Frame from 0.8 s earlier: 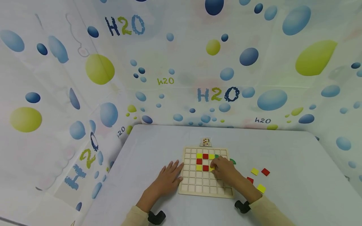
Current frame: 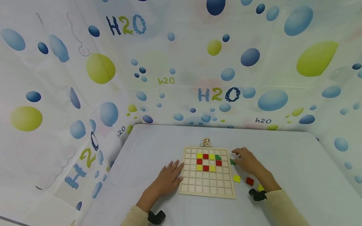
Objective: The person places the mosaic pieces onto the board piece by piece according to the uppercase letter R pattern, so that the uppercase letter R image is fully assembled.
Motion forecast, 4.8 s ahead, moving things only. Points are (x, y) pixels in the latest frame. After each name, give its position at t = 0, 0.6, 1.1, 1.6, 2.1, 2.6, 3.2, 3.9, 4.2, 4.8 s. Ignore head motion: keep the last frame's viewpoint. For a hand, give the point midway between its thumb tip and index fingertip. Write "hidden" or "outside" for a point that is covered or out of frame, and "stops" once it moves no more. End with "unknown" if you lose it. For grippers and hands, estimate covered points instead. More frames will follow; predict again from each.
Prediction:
green quarter-circle tile: (232, 162) (235, 163) (237, 163) (226, 165) (219, 166) stops
right hand: (228, 157) (231, 163) (230, 166) (220, 166) (214, 170) (216, 169) stops

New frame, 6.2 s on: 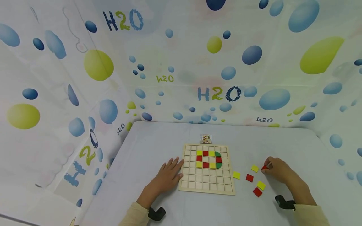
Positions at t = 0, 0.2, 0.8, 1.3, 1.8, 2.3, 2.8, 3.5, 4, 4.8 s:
red square tile: (265, 168) (265, 166) (252, 158) (209, 163) (200, 170) stops
yellow square tile: (236, 175) (236, 175) (236, 175) (236, 175) (236, 175) (236, 175) (236, 175) (236, 175) (237, 174) (211, 170)
right hand: (259, 169) (259, 167) (245, 160) (203, 165) (195, 173) (194, 174) (198, 172) (231, 176) (231, 176) (205, 172)

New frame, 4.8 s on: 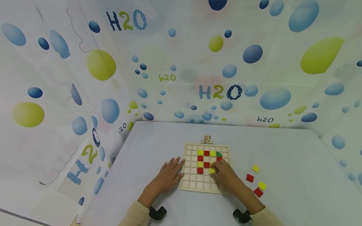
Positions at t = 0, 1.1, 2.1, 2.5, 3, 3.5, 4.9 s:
yellow square tile: (256, 169) (256, 169) (256, 169) (257, 166) (251, 164) (232, 164) (199, 177)
right hand: (206, 172) (201, 175) (243, 164) (252, 167) (246, 165) (226, 165) (195, 180)

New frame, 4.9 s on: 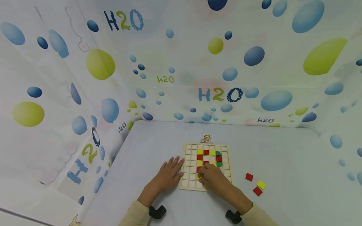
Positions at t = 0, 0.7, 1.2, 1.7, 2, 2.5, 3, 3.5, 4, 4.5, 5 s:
red square tile: (249, 177) (249, 177) (248, 176) (247, 174) (236, 171) (213, 177) stops
red square tile: (257, 191) (257, 191) (257, 191) (257, 191) (257, 191) (257, 191) (257, 191) (257, 191) (257, 192) (250, 186) (238, 183)
right hand: (194, 179) (227, 173) (241, 176) (239, 175) (228, 173) (208, 179) (207, 181) (219, 184) (250, 193) (244, 187) (233, 184)

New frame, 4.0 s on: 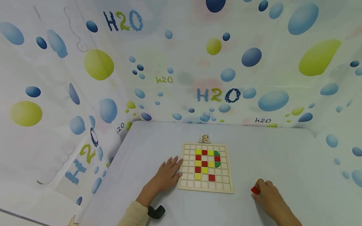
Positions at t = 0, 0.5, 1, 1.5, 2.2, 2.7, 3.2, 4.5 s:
red square tile: (255, 190) (248, 184) (237, 181) (207, 181) (197, 183) stops
yellow square tile: (259, 182) (259, 182) (259, 182) (259, 182) (259, 182) (259, 182) (259, 182) (237, 180)
right hand: (249, 191) (243, 186) (231, 182) (200, 182) (191, 187) (192, 187) (226, 174) (232, 181)

